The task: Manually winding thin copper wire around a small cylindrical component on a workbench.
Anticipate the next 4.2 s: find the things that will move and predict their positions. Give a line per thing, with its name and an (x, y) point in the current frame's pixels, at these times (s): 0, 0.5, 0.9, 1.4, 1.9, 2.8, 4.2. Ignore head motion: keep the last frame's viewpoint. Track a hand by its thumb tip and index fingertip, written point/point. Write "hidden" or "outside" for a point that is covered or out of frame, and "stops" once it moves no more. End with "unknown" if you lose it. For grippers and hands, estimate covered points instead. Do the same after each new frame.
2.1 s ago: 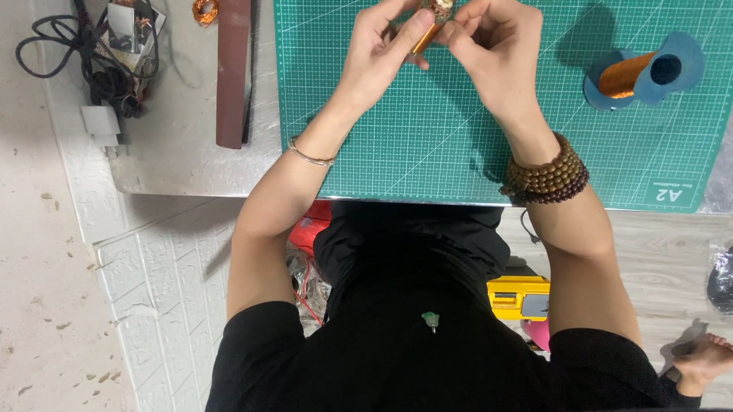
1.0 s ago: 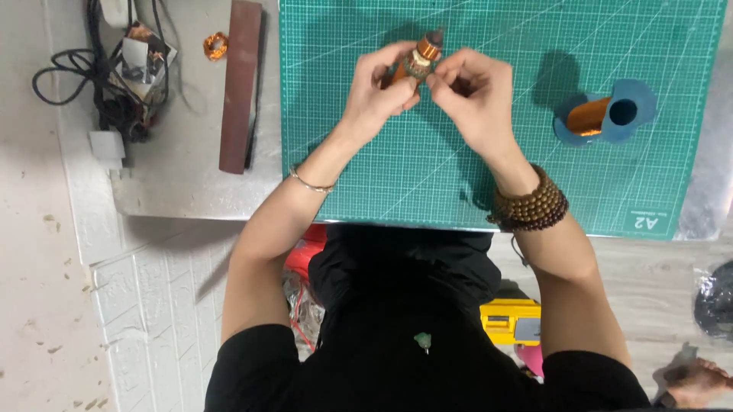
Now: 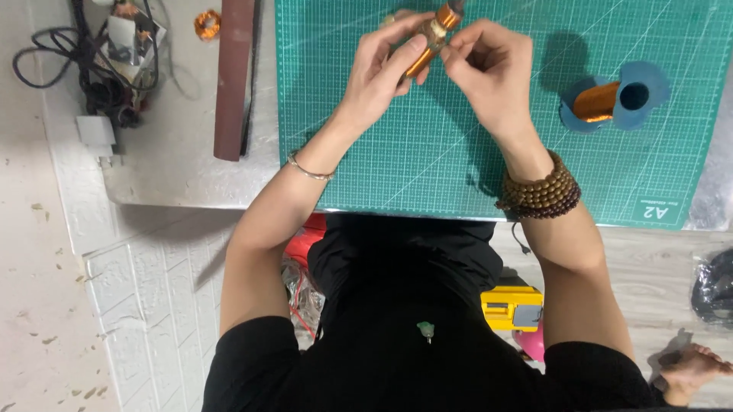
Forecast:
left hand: (425, 41)/(443, 17) (424, 38)/(444, 22) (422, 38)/(443, 15) (417, 47)/(439, 21) (422, 62)/(441, 25) (422, 50)/(443, 33) (422, 38)/(452, 25)
right hand: (441, 44)/(448, 57) (445, 39)/(451, 54) (437, 46)/(444, 57) (432, 54)/(436, 66) (432, 56)/(435, 68) (430, 56)/(432, 70) (442, 45)/(445, 60)

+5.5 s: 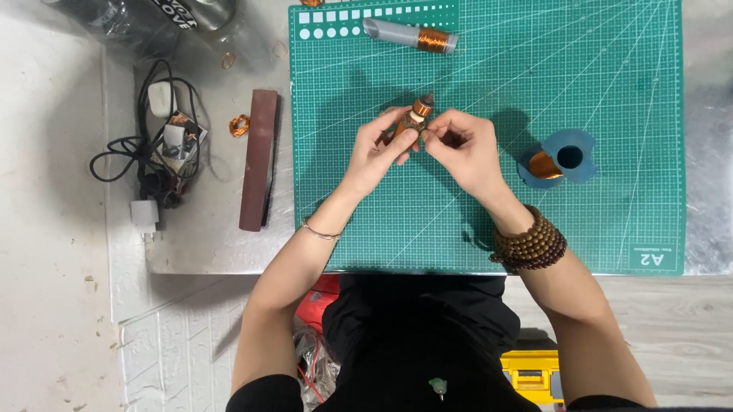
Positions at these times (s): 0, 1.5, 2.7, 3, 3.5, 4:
copper-wound cylindrical component: (412, 122) (415, 128) (406, 146) (404, 149) (408, 134) (407, 136)
left hand: (416, 134)/(424, 110) (406, 127)/(420, 106) (403, 134)/(410, 151) (404, 130)/(398, 154) (408, 139)/(425, 133) (407, 141)/(424, 137)

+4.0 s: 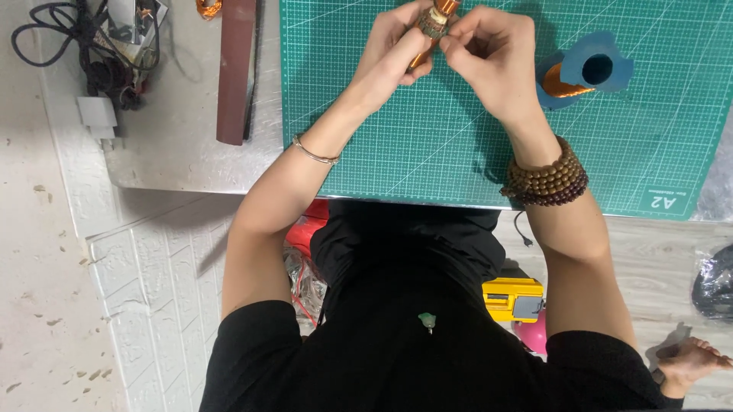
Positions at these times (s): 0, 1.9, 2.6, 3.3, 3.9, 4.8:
copper-wound cylindrical component: (431, 30) (427, 44) (429, 32) (428, 39) (432, 28) (440, 21)
left hand: (430, 37)/(453, 32) (425, 21)/(443, 35) (429, 26)/(454, 12) (426, 30)/(429, 47) (429, 35)/(458, 16) (442, 26)/(462, 1)

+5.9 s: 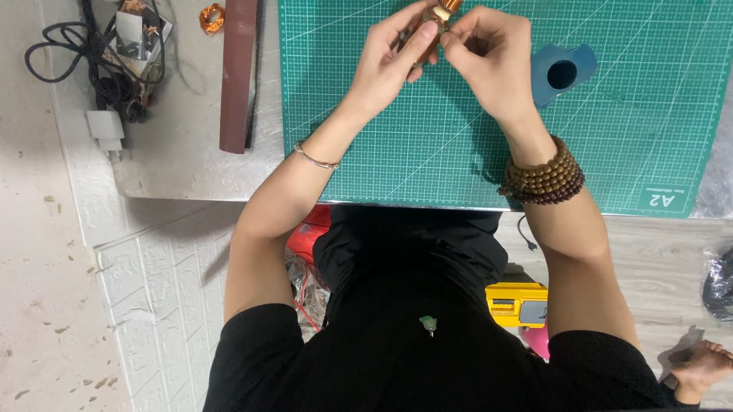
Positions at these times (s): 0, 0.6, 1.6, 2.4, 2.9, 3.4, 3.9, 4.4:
copper-wound cylindrical component: (435, 23) (425, 32) (423, 31) (433, 17) (429, 37) (425, 34) (432, 17) (428, 18)
left hand: (434, 31)/outside (428, 34)/(445, 20) (427, 52)/(444, 28) (434, 32)/outside (422, 23)/(436, 38) (420, 27)/(432, 39) (435, 31)/outside (436, 31)/outside
right hand: (441, 30)/(446, 52) (429, 44)/(429, 61) (434, 49)/(435, 65) (439, 31)/(442, 49) (445, 34)/(447, 58) (442, 33)/(445, 55) (439, 27)/(444, 51) (438, 31)/(439, 53)

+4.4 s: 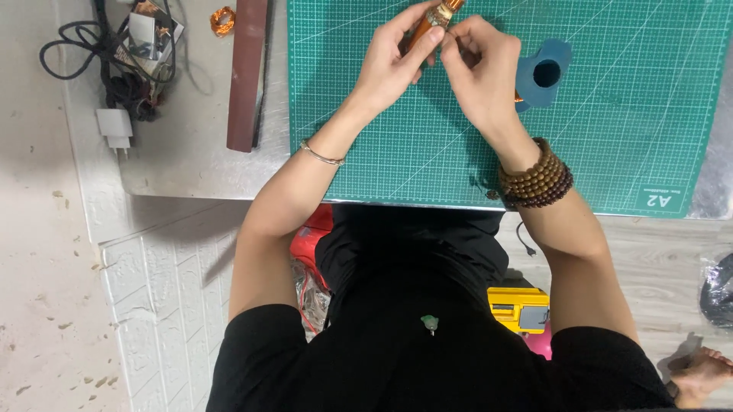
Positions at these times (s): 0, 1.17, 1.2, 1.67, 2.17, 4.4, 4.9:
copper-wound cylindrical component: (433, 22) (401, 9) (399, 11) (363, 12) (350, 12) (407, 55) (413, 53)
blue spool of copper wire: (536, 78) (529, 93) (533, 91) (555, 94) (596, 89) (638, 76) (638, 76)
left hand: (441, 34)/(447, 0) (414, 7)/outside (412, 5)/(421, 5) outside/(383, 10) outside (398, 24)/(421, 55) (411, 49)/(406, 68)
right hand: (442, 34)/(443, 55) (532, 72)/(545, 85) (531, 75)/(547, 89) (564, 79)/(597, 111) (615, 78)/(629, 80) unknown

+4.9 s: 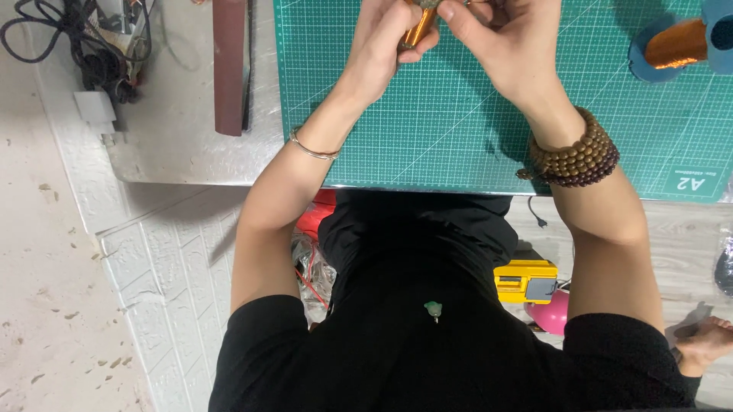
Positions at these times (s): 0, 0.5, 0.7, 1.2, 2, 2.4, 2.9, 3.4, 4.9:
copper-wound cylindrical component: (420, 19) (428, 17) (437, 7) (430, 2) (430, 5) (426, 14) (429, 8) (443, 4) (428, 9)
left hand: (417, 15)/(412, 38) outside outside outside outside/(437, 9) (422, 9)/(425, 18) (438, 14)/(462, 3) (443, 0)/outside outside

